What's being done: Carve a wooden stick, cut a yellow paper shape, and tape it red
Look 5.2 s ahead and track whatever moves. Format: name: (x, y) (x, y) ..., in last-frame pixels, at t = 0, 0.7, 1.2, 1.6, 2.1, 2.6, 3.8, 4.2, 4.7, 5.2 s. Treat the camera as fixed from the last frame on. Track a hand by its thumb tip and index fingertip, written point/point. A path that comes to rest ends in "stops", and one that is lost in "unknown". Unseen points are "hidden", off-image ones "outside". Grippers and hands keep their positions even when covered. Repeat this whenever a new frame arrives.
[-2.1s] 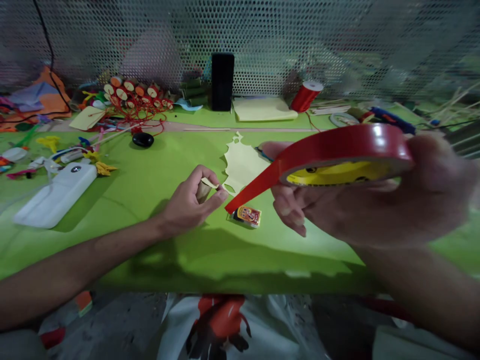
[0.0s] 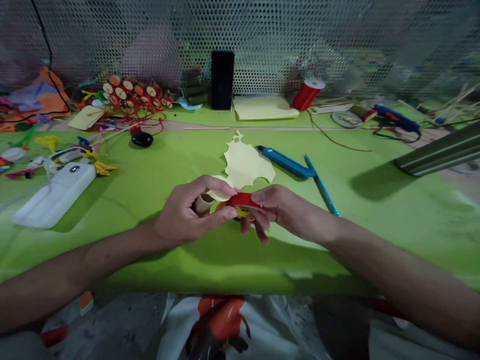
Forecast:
red tape roll: (245, 204) (245, 202) (244, 202) (256, 204) (263, 192) (277, 181) (282, 188) (283, 180) (284, 174) (273, 180)
short brown tube: (203, 204) (203, 204) (205, 202) (209, 206) (205, 201) (202, 190) (195, 182) (191, 180) (194, 182) (195, 183)
small yellow paper disc: (219, 189) (220, 189) (219, 188) (221, 199) (213, 196) (210, 186) (201, 176) stops
left hand: (235, 212)/(233, 198) (235, 210)/(233, 196) (232, 207)/(229, 194) (225, 218)/(237, 202) (230, 211)/(221, 205) (226, 198)/(220, 191) (216, 186)/(210, 180) stops
right hand: (246, 197)/(265, 227) (245, 200)/(244, 226) (241, 202)/(248, 220) (261, 195)/(282, 215) (266, 180)/(286, 202) (283, 168)/(298, 193) (291, 190)/(294, 201) (286, 182)/(305, 192) (285, 170)/(303, 184) (285, 184)/(288, 191)

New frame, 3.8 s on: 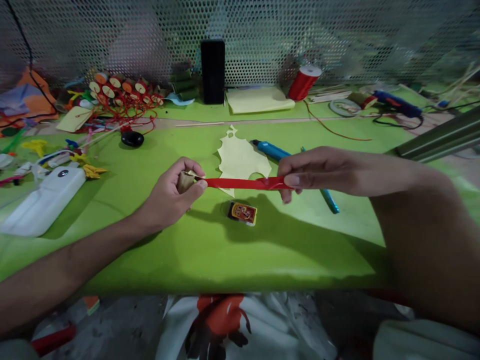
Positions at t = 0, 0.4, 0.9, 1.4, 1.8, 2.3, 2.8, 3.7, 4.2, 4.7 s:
red tape roll: (275, 184) (276, 176) (275, 170) (265, 176) (259, 179) (250, 188) (248, 187) (243, 193) (244, 193) (243, 182)
short brown tube: (185, 182) (180, 180) (185, 182) (185, 183) (189, 188) (191, 191) (184, 191) (192, 191) (195, 197) (194, 195)
small yellow paper disc: (191, 175) (191, 175) (191, 174) (191, 175) (195, 181) (197, 184) (193, 183) (198, 183) (203, 188) (202, 169)
left hand: (208, 185)/(202, 179) (204, 185)/(196, 177) (206, 186)/(199, 179) (207, 187)/(200, 179) (210, 191)/(204, 184) (212, 194)/(206, 189) (207, 194)/(201, 187) (210, 192)/(206, 187) (216, 199)/(211, 194) (218, 202)/(213, 181)
right hand: (283, 186)/(288, 197) (278, 178)/(299, 187) (275, 166)/(297, 179) (276, 180)/(281, 187) (261, 183)/(283, 190) (257, 194)/(265, 199) (248, 192)/(271, 198) (251, 202)/(252, 211) (234, 211)/(251, 216) (236, 197)/(252, 204)

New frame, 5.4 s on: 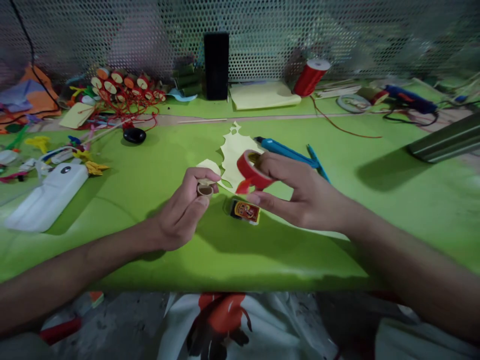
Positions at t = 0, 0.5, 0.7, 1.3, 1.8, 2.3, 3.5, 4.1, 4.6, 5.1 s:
red tape roll: (254, 169) (244, 171) (247, 171) (250, 170) (251, 169) (250, 172) (250, 204) (253, 203) (254, 200) (261, 187)
short brown tube: (205, 190) (227, 197) (224, 196) (223, 191) (229, 195) (228, 198) (221, 201) hidden hidden (217, 196)
small yellow paper disc: (209, 169) (208, 171) (211, 175) (214, 177) (220, 185) (220, 185) (224, 187) (225, 185) (224, 184) (219, 187)
left hand: (205, 197)/(219, 180) (225, 208)/(226, 183) (219, 201)/(229, 179) (214, 189)/(228, 166) (218, 198)/(236, 170) (223, 203)/(240, 176) (229, 214)/(245, 185) (230, 203)/(245, 190) (232, 200)/(239, 193) (225, 199)/(227, 180)
right hand: (246, 199)/(266, 196) (223, 220)/(243, 195) (224, 215)/(247, 194) (228, 207)/(249, 194) (228, 205)/(248, 193) (226, 213)/(246, 196) (252, 227)/(278, 226) (246, 220)/(270, 221) (246, 219)/(267, 220) (250, 202)/(274, 209)

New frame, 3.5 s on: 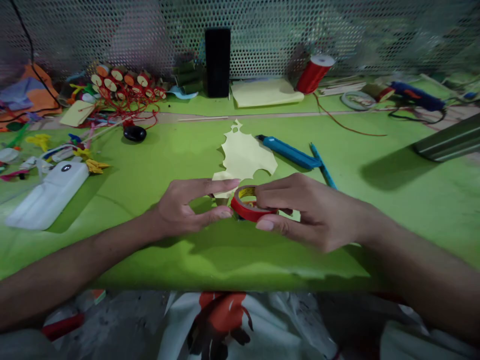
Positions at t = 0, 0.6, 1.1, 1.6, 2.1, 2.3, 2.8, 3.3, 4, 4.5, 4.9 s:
red tape roll: (251, 203) (254, 202) (254, 199) (262, 185) (261, 184) (260, 183) (259, 185) (266, 190) (265, 188) (268, 189) (264, 186)
small yellow paper disc: (224, 185) (225, 183) (224, 183) (219, 185) (226, 190) (225, 193) (225, 197) stops
left hand: (230, 213)/(246, 183) (230, 202)/(246, 188) (233, 198)/(240, 192) (226, 197)/(228, 178) (230, 205)/(227, 203) (230, 207)/(231, 199) (230, 208)/(238, 200) (231, 205)/(237, 201) (228, 204)/(236, 197) (230, 206)/(240, 201) (233, 208)/(242, 188)
right hand: (252, 226)/(280, 225) (247, 219)/(271, 220) (247, 218)/(268, 219) (250, 200)/(275, 207) (245, 202)/(268, 203) (241, 203)/(265, 200) (239, 199)/(268, 202) (241, 205)/(272, 206) (238, 201)/(268, 202) (241, 200)/(276, 206) (236, 196)/(267, 202)

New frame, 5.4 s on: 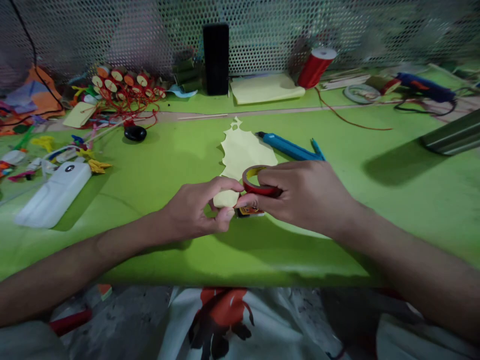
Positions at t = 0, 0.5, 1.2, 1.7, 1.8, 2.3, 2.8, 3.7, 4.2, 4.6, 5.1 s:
short brown tube: (224, 204) (225, 204) (224, 205) (224, 204) (223, 204) (223, 207) (229, 206) (230, 207) (232, 208) (235, 208) (238, 210)
small yellow paper disc: (226, 199) (226, 199) (226, 200) (226, 199) (225, 200) (224, 204) (231, 202) (232, 203) (233, 204) (237, 206) (239, 208)
left hand: (228, 208)/(240, 189) (228, 210)/(242, 195) (229, 211)/(235, 200) (231, 214)/(232, 197) (231, 217)/(232, 201) (232, 226)/(234, 205) (238, 219)/(237, 199) (234, 219)/(241, 200) (240, 220)/(237, 202) (243, 221)/(244, 207) (243, 222)/(244, 207)
right hand: (235, 189)/(271, 197) (236, 193)/(269, 199) (235, 200)/(262, 195) (234, 201)/(259, 194) (235, 201)/(261, 195) (234, 207)/(258, 198) (238, 195)/(268, 194) (237, 201)/(266, 193) (238, 208)/(263, 191) (240, 211)/(265, 192) (242, 218)/(272, 194)

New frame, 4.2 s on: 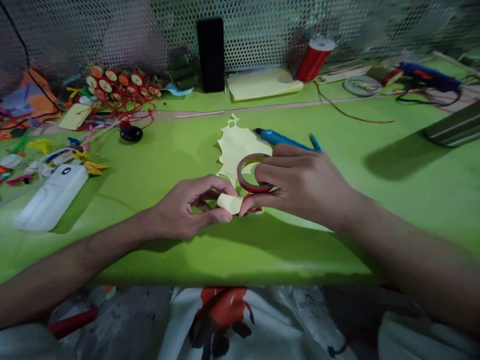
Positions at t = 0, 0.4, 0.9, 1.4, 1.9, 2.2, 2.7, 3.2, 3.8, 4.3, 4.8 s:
red tape roll: (256, 174) (255, 176) (255, 177) (256, 178) (255, 178) (254, 177) (254, 176) (252, 177) (249, 182) stops
short brown tube: (229, 207) (232, 208) (234, 210) (228, 209) (224, 209) (223, 208) (226, 207) (229, 211) (231, 218) stops
small yellow paper disc: (229, 203) (233, 206) (236, 208) (229, 206) (224, 206) (224, 205) (227, 204) (231, 209) (233, 218) stops
left hand: (236, 220)/(233, 201) (239, 220)/(240, 206) (240, 221)/(241, 206) (229, 219)/(238, 207) (228, 221)/(235, 206) (232, 220)/(236, 204) (235, 221)/(236, 203) (236, 222)/(237, 209) (227, 230)/(240, 211) (232, 232)/(235, 214) (231, 229)/(236, 207)
right hand: (235, 207)/(261, 189) (236, 210)/(263, 190) (238, 217)/(270, 192) (233, 208)/(264, 193) (231, 211)/(249, 189) (232, 210)/(256, 190) (231, 207)/(259, 190) (235, 216)/(261, 193) (235, 218)/(266, 198) (234, 223)/(262, 199) (233, 218)/(262, 196)

